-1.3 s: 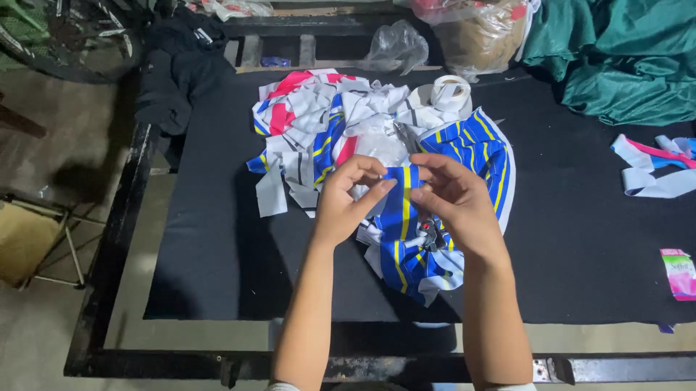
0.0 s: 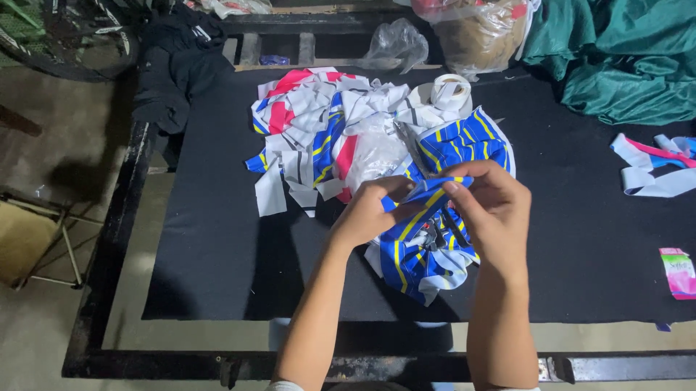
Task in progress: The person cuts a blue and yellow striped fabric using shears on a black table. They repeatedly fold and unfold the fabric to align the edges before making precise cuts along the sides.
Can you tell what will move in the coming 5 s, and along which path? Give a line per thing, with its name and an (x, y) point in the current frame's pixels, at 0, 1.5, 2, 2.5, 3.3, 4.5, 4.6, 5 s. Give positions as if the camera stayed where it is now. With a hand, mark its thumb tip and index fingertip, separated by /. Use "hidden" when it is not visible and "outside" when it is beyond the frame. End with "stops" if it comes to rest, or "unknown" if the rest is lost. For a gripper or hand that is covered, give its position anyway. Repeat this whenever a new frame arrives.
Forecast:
narrow blue and yellow fabric strip: (419, 212) (401, 194) (414, 185) (431, 180) (429, 193) (316, 50) (307, 38) (303, 93)
large shears with cloth-wrapped handles: (437, 215) (437, 215) (437, 215) (437, 215) (437, 215) (437, 215) (437, 215) (427, 195)
left hand: (423, 207)/(421, 197) (387, 189)/(397, 169) (406, 190)/(401, 183) (362, 161)/(359, 165) (420, 201)/(414, 196) (263, 161)/(271, 167) (260, 159)/(270, 165) (268, 155)/(278, 159)
right hand: (443, 181)/(449, 175) (406, 205)/(415, 154) (415, 192)/(415, 196) (475, 155)/(467, 160) (469, 153)/(487, 153) unknown

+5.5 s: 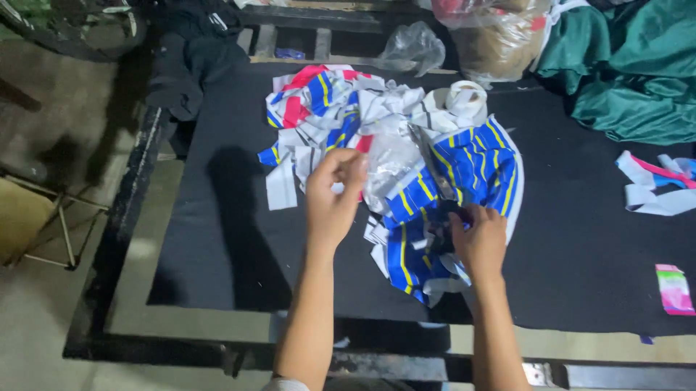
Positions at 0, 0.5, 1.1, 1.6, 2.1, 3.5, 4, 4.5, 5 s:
large blue and yellow striped fabric: (462, 179) (457, 185) (422, 193) (395, 204) (390, 212) (485, 179) (487, 201) (455, 206) (420, 162)
large shears with cloth-wrapped handles: (444, 190) (448, 193) (499, 196) (518, 210) (519, 202) stops
left hand: (368, 161)/(366, 160) (399, 197)/(387, 197) (322, 174)/(329, 173) (275, 175)/(290, 164) (313, 170)/(312, 167) (243, 22)/(241, 30) (277, 197)/(285, 193) (310, 195)/(285, 200) (332, 86)/(330, 97)
right hand: (450, 216)/(465, 208) (449, 219)/(461, 207) (488, 213)/(495, 203) (515, 231)/(525, 225) (448, 210)/(461, 187) unknown

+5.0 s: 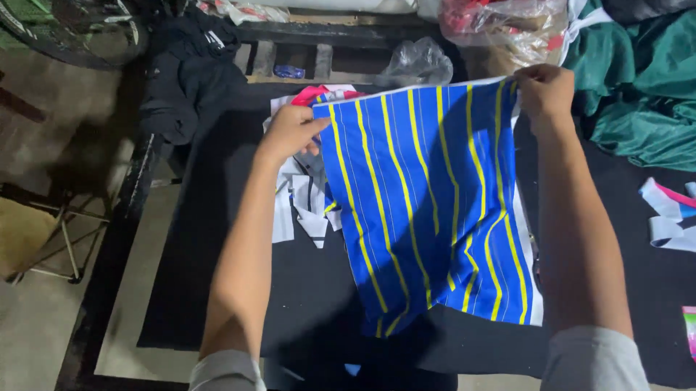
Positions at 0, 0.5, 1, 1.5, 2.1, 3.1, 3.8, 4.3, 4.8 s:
large blue and yellow striped fabric: (424, 195) (413, 210) (411, 204) (414, 209) (414, 202) (410, 202) (412, 199) (425, 172) (432, 172)
left hand: (329, 119)/(327, 128) (325, 151)/(304, 142) (367, 246)/(348, 252) (340, 225)/(338, 225) (360, 240)/(327, 202) (309, 221)/(294, 211) (329, 220)/(318, 208) (335, 134)/(329, 128) (346, 221)/(337, 207)
right hand: (523, 77)/(517, 73) (513, 149)/(528, 130) (522, 256)/(540, 256) (493, 257)/(517, 252) (503, 256)/(512, 254) (473, 269)/(488, 265) (523, 257)/(540, 238) (542, 147)/(545, 123) (567, 192)/(572, 180)

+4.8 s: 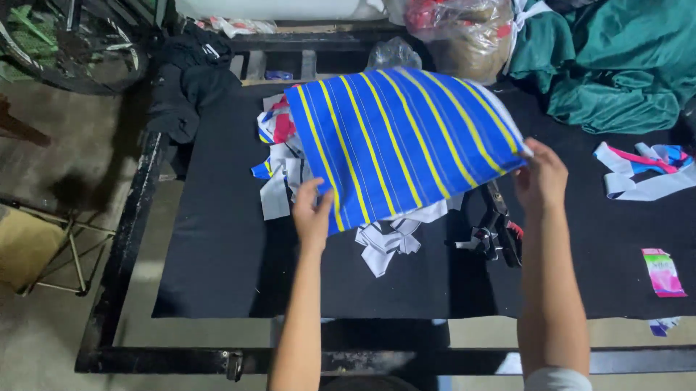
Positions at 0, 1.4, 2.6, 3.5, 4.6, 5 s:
large blue and yellow striped fabric: (400, 141) (410, 157) (406, 157) (389, 157) stops
left hand: (331, 190)/(323, 180) (350, 213)/(352, 203) (357, 212)/(350, 192) (355, 206)/(342, 192) (348, 202)/(339, 193) (347, 201)/(339, 194)
right hand: (519, 152)/(521, 142) (534, 194)/(537, 192) (535, 196)/(536, 193) (473, 209)/(470, 197) (471, 210)/(475, 195) (478, 208)/(484, 203)

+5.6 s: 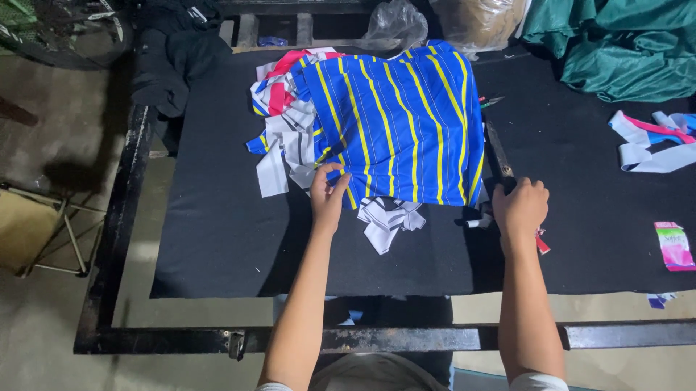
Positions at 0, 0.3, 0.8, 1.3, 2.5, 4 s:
large shears with cloth-wrapped handles: (506, 171) (508, 171) (486, 164) (440, 178) (428, 174) (436, 167)
left hand: (349, 175)/(341, 168) (348, 174)/(342, 168) (376, 188)/(381, 183) (412, 214)/(414, 216) (399, 203)/(403, 218) (322, 78)/(315, 73)
right hand: (499, 188)/(518, 189) (503, 186)/(517, 188) (482, 175)/(478, 169) (433, 199)/(426, 182) (413, 228)/(409, 205) (426, 204)/(416, 194)

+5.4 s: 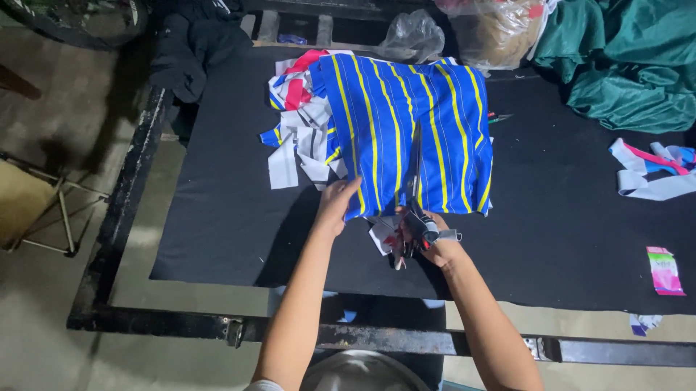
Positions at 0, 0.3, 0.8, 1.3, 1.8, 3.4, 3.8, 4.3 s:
large shears with cloth-wrapped handles: (413, 190) (415, 192) (418, 189) (412, 194) (409, 197) (408, 317) (404, 309) (401, 301)
left hand: (365, 179)/(358, 185) (365, 174)/(362, 176) (364, 180)/(365, 185) (360, 177)/(352, 179) (353, 174)/(352, 174) (349, 179)/(359, 172) (368, 207)/(367, 178) (367, 216)/(368, 181)
right hand: (413, 221)/(408, 219) (413, 213)/(405, 221) (421, 208)/(396, 207) (407, 214)/(395, 222) (400, 220)/(393, 226) (419, 350)/(397, 343) (432, 374)/(393, 335) (428, 364)/(389, 327)

